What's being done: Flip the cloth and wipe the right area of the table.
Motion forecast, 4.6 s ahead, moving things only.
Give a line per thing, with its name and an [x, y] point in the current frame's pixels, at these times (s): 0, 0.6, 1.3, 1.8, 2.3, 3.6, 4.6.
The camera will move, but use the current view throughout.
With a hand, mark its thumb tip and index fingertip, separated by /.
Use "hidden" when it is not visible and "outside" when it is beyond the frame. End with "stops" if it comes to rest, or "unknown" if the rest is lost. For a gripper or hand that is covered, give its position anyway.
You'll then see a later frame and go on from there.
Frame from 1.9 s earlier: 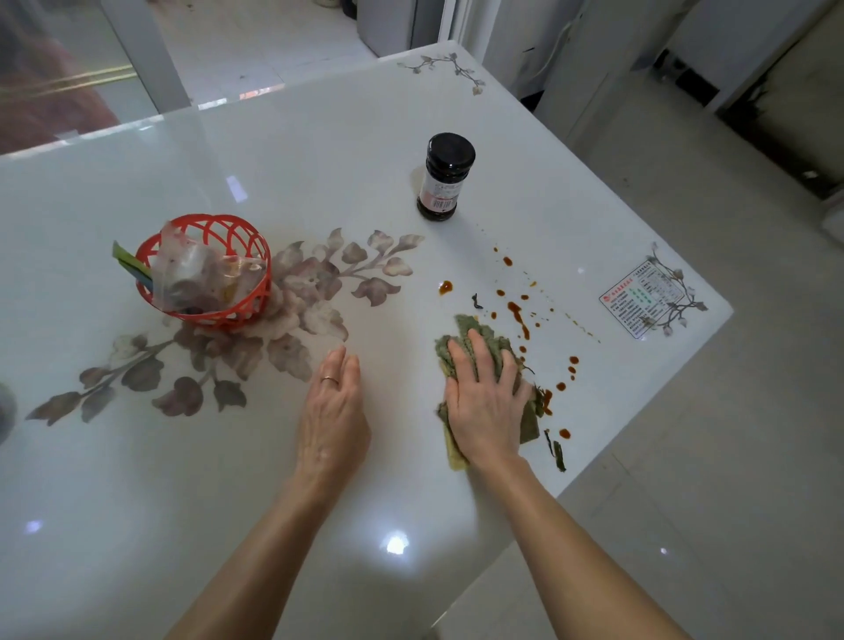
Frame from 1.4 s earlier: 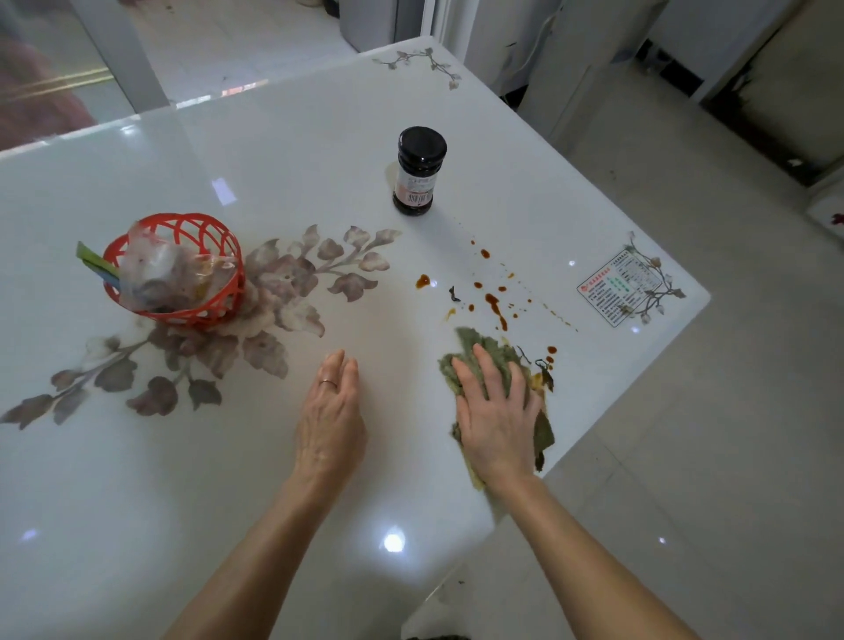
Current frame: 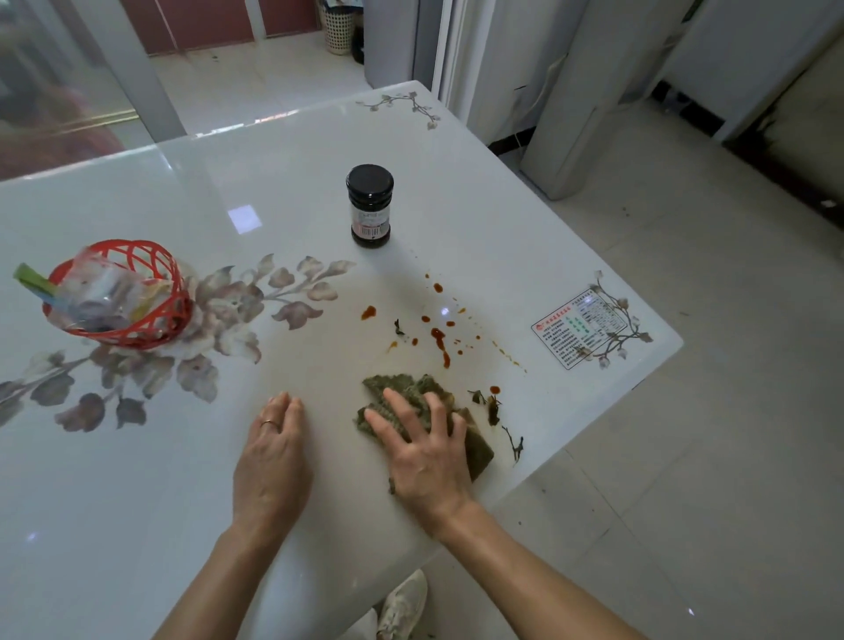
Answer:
green cleaning cloth: [425, 429] [393, 379] [378, 346] [378, 324] [389, 306] [421, 292] [435, 306]
left hand: [288, 440]/[290, 397] [273, 438]/[290, 417] [269, 424]/[287, 410] [278, 377]/[299, 352] [293, 337]/[311, 306] [300, 334]/[323, 302] [304, 332]/[322, 298]
right hand: [398, 455]/[376, 413] [364, 398]/[351, 356] [340, 335]/[352, 298] [335, 324]/[342, 295] [355, 290]/[370, 273] [391, 272]/[409, 248] [389, 283]/[436, 263]

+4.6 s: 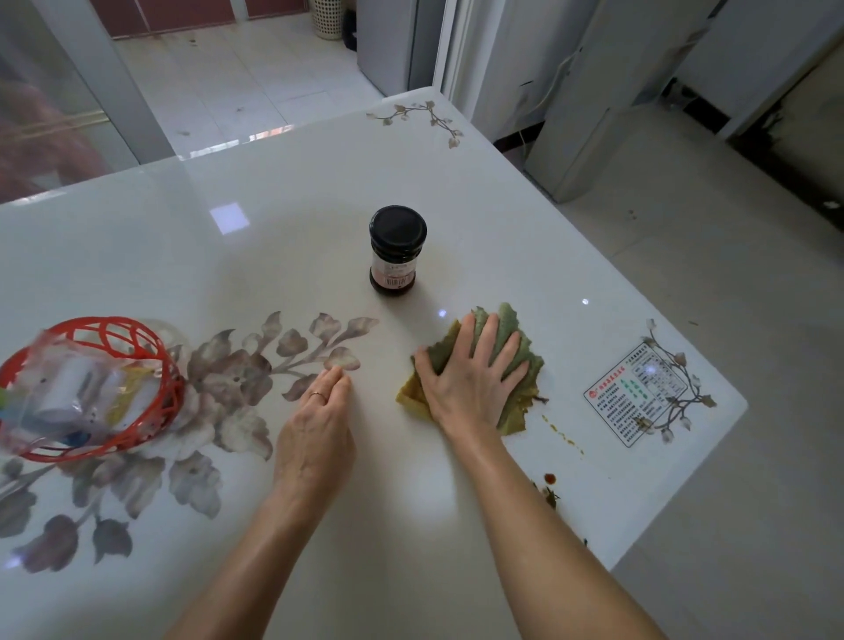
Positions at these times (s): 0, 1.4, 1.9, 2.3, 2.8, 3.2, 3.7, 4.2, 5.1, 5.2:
green cleaning cloth: [475, 373] [499, 416] [490, 434] [481, 451] [484, 509] [510, 531] [527, 521] [550, 518] [546, 438] [555, 447]
left hand: [326, 419]/[344, 372] [326, 424]/[345, 373] [330, 425]/[346, 374] [340, 446]/[353, 394] [419, 518]/[432, 502] [466, 556]/[461, 565] [466, 568]/[476, 577] [474, 550]/[484, 556] [514, 508]/[526, 494] [522, 504]/[532, 497]
right hand: [421, 348]/[473, 318] [462, 397]/[493, 367] [452, 423]/[470, 384] [438, 448]/[444, 402] [433, 534]/[413, 482] [463, 572]/[433, 520] [496, 575]/[467, 518] [528, 559]/[498, 516] [502, 453]/[507, 402] [509, 456]/[518, 405]

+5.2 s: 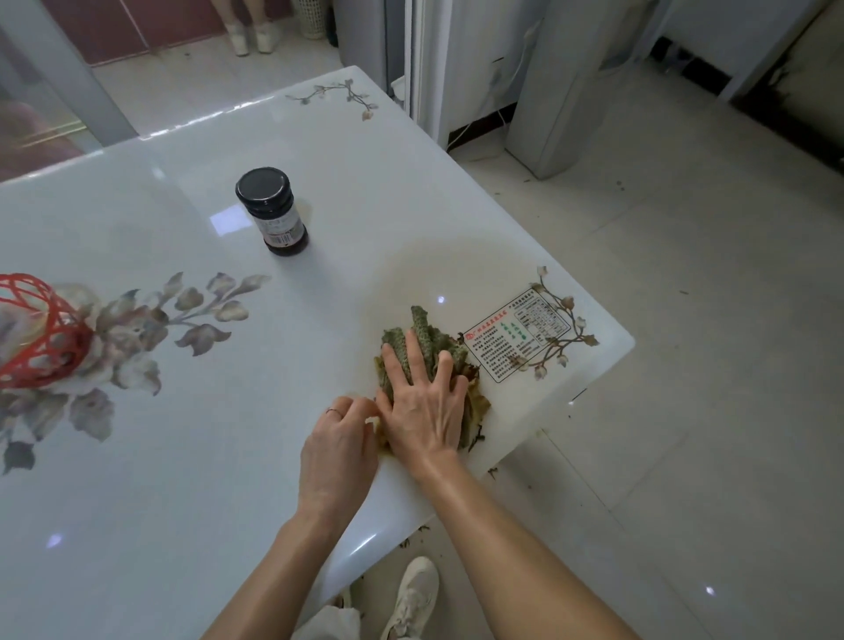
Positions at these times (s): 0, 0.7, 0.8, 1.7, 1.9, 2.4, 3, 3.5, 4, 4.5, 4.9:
green cleaning cloth: [429, 384] [470, 400] [488, 414] [479, 390] [478, 396] [524, 369] [544, 370] [570, 376] [513, 425] [435, 486] [327, 573]
left hand: [368, 425]/[376, 418] [367, 408]/[382, 394] [374, 406]/[387, 392] [363, 421]/[369, 387] [373, 419]/[377, 386] [389, 413]/[397, 379] [415, 403]/[422, 376] [405, 418]/[412, 384] [411, 450]/[421, 419] [308, 510]/[321, 469] [182, 630]/[205, 573]
right hand: [383, 392]/[394, 347] [437, 392]/[460, 359] [461, 407]/[481, 374] [464, 385]/[455, 352] [462, 394]/[450, 362] [503, 362]/[502, 331] [521, 359]/[537, 333] [539, 352]/[589, 344] [494, 396]/[547, 385] [415, 453]/[479, 440] [311, 543]/[376, 529]

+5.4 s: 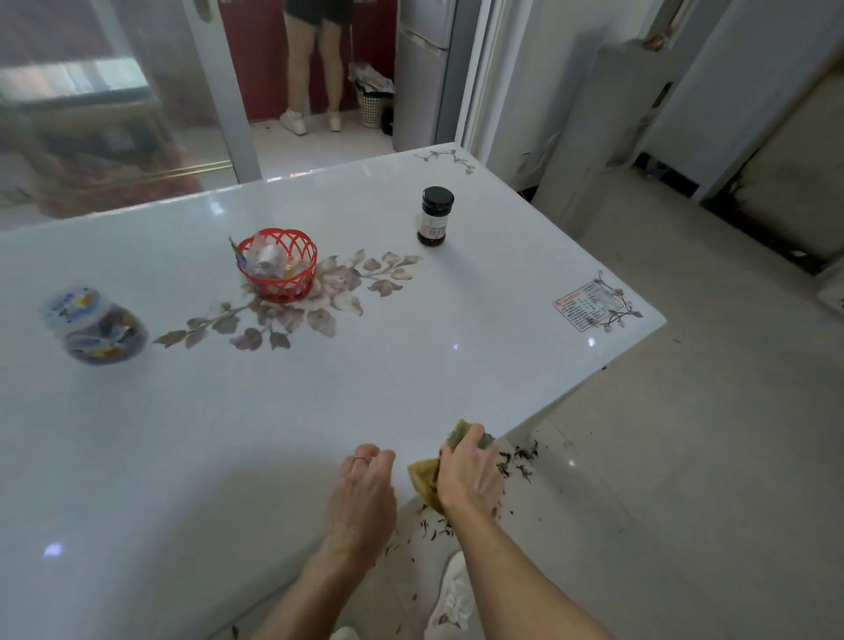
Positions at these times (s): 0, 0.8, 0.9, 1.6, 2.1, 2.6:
green cleaning cloth: [451, 470] [555, 388] [568, 382] [594, 357] [572, 373] [509, 428]
left hand: [379, 489]/[391, 460] [524, 390]/[532, 378] [541, 376]/[546, 362] [559, 360]/[563, 329] [532, 365]/[541, 341] [466, 406]/[476, 373]
right hand: [448, 442]/[475, 436] [546, 372]/[570, 371] [555, 367]/[578, 365] [588, 338]/[627, 342] [576, 355]/[597, 364] [502, 404]/[533, 401]

